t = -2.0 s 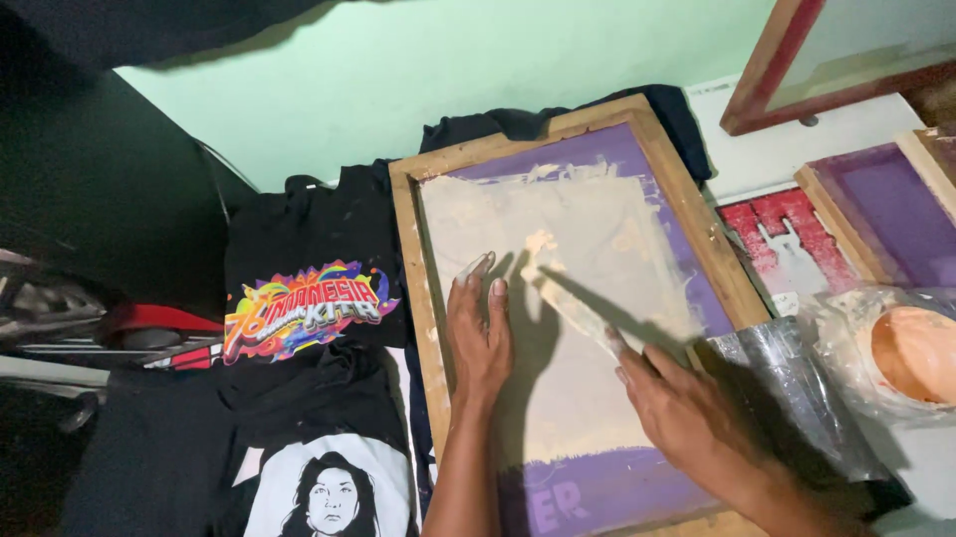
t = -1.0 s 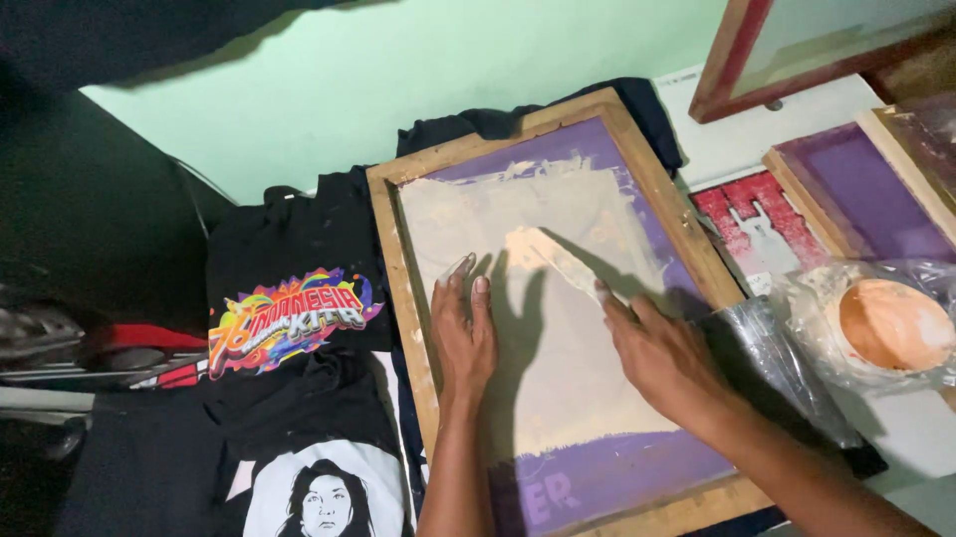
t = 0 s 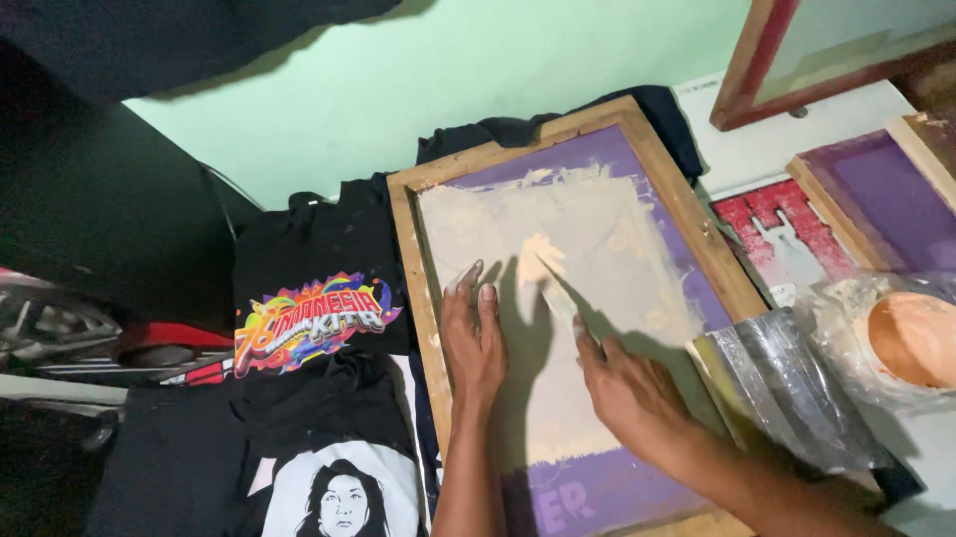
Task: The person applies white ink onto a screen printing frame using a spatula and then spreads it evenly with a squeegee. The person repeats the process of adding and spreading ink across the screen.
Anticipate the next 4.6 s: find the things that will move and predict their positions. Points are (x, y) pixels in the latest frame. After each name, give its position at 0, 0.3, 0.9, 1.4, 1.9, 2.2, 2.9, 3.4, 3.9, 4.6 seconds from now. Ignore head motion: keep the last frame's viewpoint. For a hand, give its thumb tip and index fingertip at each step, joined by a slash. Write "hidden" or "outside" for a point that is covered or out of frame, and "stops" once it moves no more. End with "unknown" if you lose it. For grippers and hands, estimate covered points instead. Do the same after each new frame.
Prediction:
cream plastic spatula: (569, 310) (573, 292) (607, 320) (618, 304) (586, 313) (576, 326) (571, 285) (573, 294) (588, 310) (617, 308)
right hand: (586, 364)/(576, 322) (587, 334)/(582, 302) (641, 371)/(625, 344) (650, 354)/(632, 313) (614, 363)/(598, 317) (605, 379)/(587, 335) (587, 326)/(581, 301) (598, 345)/(587, 319) (628, 356)/(603, 318) (635, 353)/(626, 324)

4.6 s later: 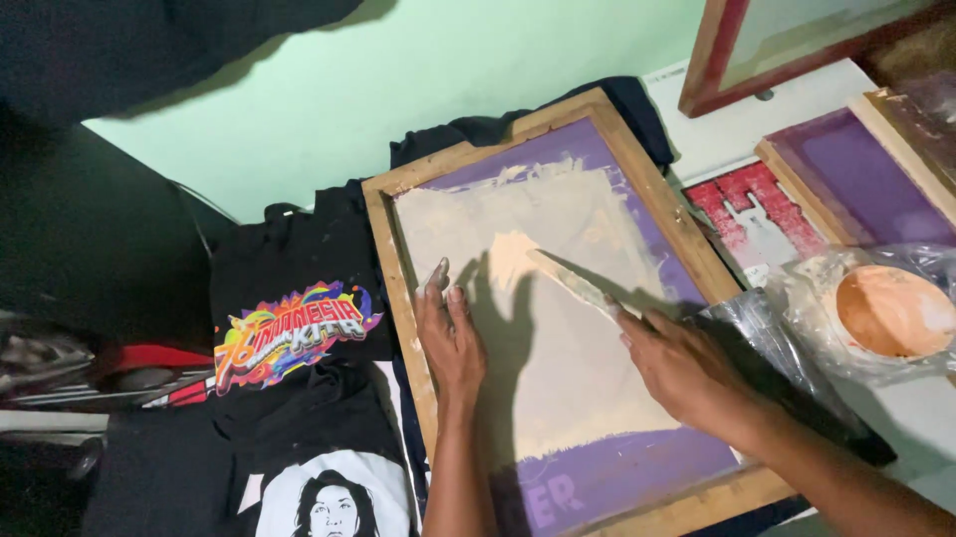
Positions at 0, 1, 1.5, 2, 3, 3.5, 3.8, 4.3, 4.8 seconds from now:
cream plastic spatula: (599, 298) (802, 357) (948, 398) outside (823, 127) stops
tub of peach ink wrapped in clear plastic: (887, 313) (887, 313) (887, 313) (895, 312) (738, 142) stops
metal squeegee with yellow blade: (774, 367) (774, 367) (774, 367) (774, 367) (774, 367) (774, 367) (774, 367) (748, 389) (503, 212)
left hand: (451, 289)/(446, 263) (571, 315)/(567, 279) (874, 380)/(836, 252) (868, 384)/(857, 245) (753, 186)/(718, 80) (721, 243)/(681, 125) (647, 332)/(621, 242) (649, 361)/(623, 294) (506, 259)/(490, 196)

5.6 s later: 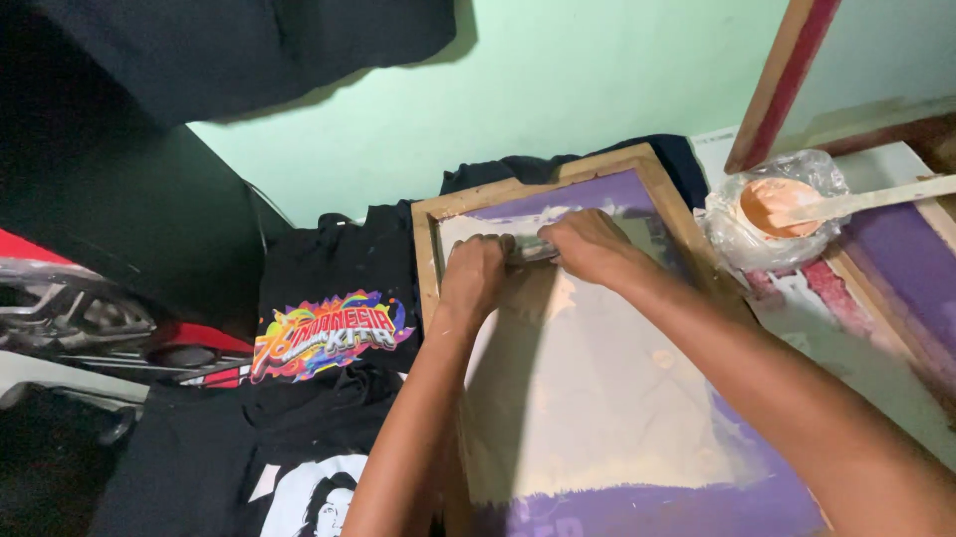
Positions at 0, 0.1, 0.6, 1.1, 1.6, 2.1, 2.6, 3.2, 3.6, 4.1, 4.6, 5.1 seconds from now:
metal squeegee with yellow blade: (532, 251) (533, 258) (549, 305) (565, 405) (491, 268) (524, 376) (520, 282) (544, 328) (597, 421) (569, 234) (604, 324) (632, 363)
left hand: (507, 262)/(504, 261) (506, 267)/(503, 267) (520, 310)/(524, 309) (537, 421)/(522, 412) (463, 282)/(477, 272) (495, 389)/(507, 385) (498, 304)/(500, 294) (521, 326)/(519, 336) (552, 445)/(562, 415) (546, 250)/(550, 236) (577, 328)/(578, 332) (599, 373)/(596, 365)
right hand: (555, 263)/(557, 253) (557, 269)/(559, 258) (580, 311)/(576, 305) (605, 410)/(598, 398) (527, 274)/(523, 263) (568, 383)/(555, 370) (561, 298)/(556, 285) (582, 338)/(579, 332) (637, 431)/(626, 416) (594, 250)/(593, 239) (638, 339)/(633, 331) (665, 384)/(657, 370)

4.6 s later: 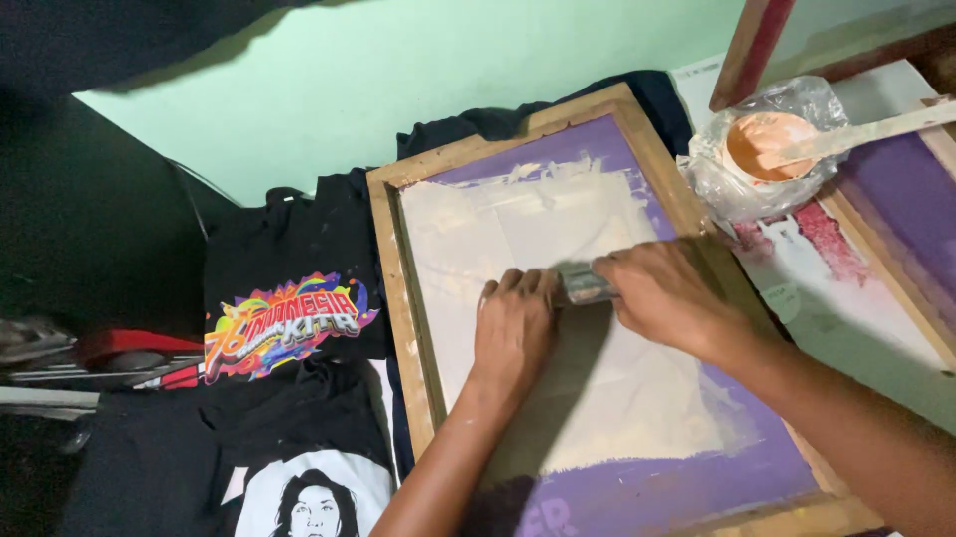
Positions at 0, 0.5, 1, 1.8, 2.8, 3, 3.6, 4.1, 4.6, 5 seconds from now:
metal squeegee with yellow blade: (581, 285) (610, 326) (522, 186) (619, 344) (634, 349) (645, 397) (571, 180) (634, 328) (583, 278) (499, 199)
left hand: (552, 292)/(554, 295) (577, 338)/(574, 329) (495, 198)/(505, 188) (579, 359)/(575, 354) (605, 380)/(610, 365) (619, 426)/(622, 403) (539, 185)/(544, 193) (597, 339)/(595, 332) (538, 297)/(539, 291) (475, 217)/(478, 209)
right hand: (620, 297)/(613, 289) (648, 343)/(640, 329) (554, 207)/(554, 195) (651, 366)/(654, 349) (681, 382)/(649, 332) (700, 427)/(661, 373) (602, 195)/(593, 178) (670, 341)/(664, 328) (610, 298)/(614, 281) (534, 214)/(526, 199)

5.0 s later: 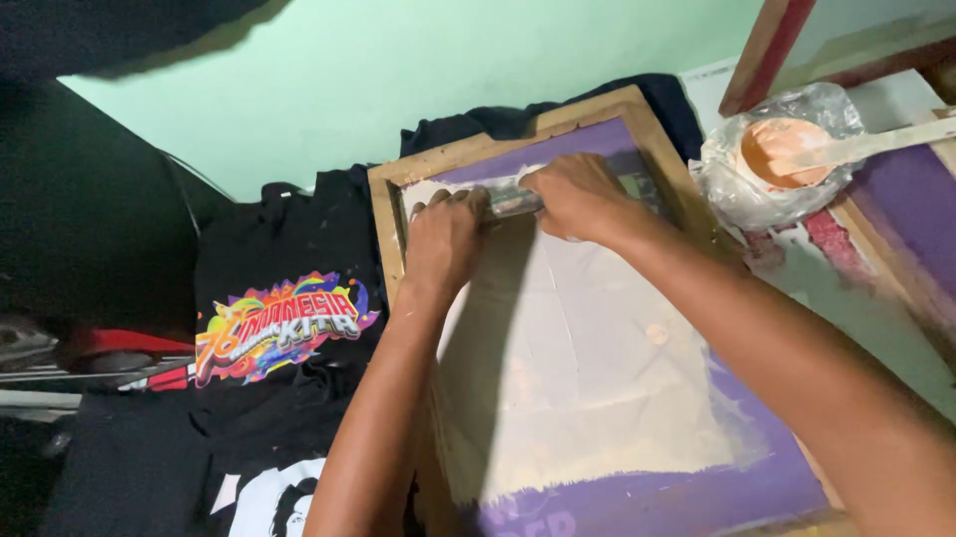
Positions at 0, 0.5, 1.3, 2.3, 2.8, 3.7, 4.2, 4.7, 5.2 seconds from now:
metal squeegee with yellow blade: (508, 198) (561, 342) (467, 219) (511, 324) (464, 252) (533, 339) (518, 225) (560, 349) (546, 343)
left hand: (484, 217)/(486, 208) (527, 355)/(530, 353) (441, 236)/(445, 227) (479, 343)/(476, 337) (430, 261)/(436, 262) (493, 362)/(488, 349) (490, 237)/(492, 225) (522, 362)/(529, 358) (507, 356)/(507, 354)
right hand: (543, 215)/(535, 199) (604, 355)/(598, 346) (507, 232)/(498, 217) (553, 338)/(554, 322) (506, 265)/(503, 249) (577, 369)/(589, 342) (555, 238)/(546, 221) (601, 362)/(587, 344) (586, 363)/(580, 343)

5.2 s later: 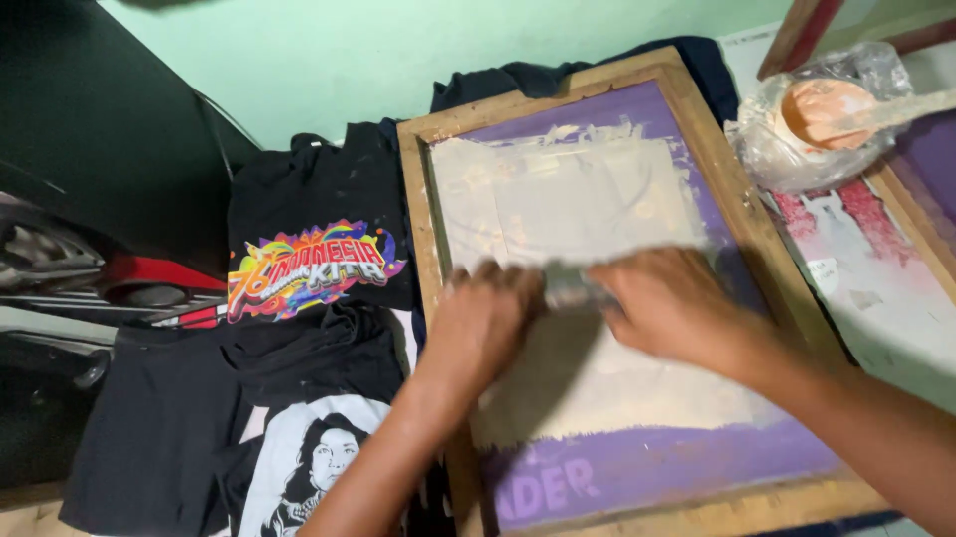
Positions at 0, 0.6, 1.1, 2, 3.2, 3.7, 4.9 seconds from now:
metal squeegee with yellow blade: (571, 289) (491, 193) (512, 296) (570, 224) (635, 380) (535, 168) (612, 162)
left hand: (532, 298)/(532, 298) (471, 212)/(464, 197) (485, 304)/(478, 306) (523, 237)/(522, 229) (600, 390)/(598, 379) (516, 187)/(510, 168) (578, 181)/(581, 164)
right hand: (609, 312)/(604, 294) (531, 206)/(526, 193) (556, 309)/(553, 297) (613, 249)/(615, 234) (675, 400)/(654, 367) (569, 184)/(561, 167) (640, 188)/(637, 169)

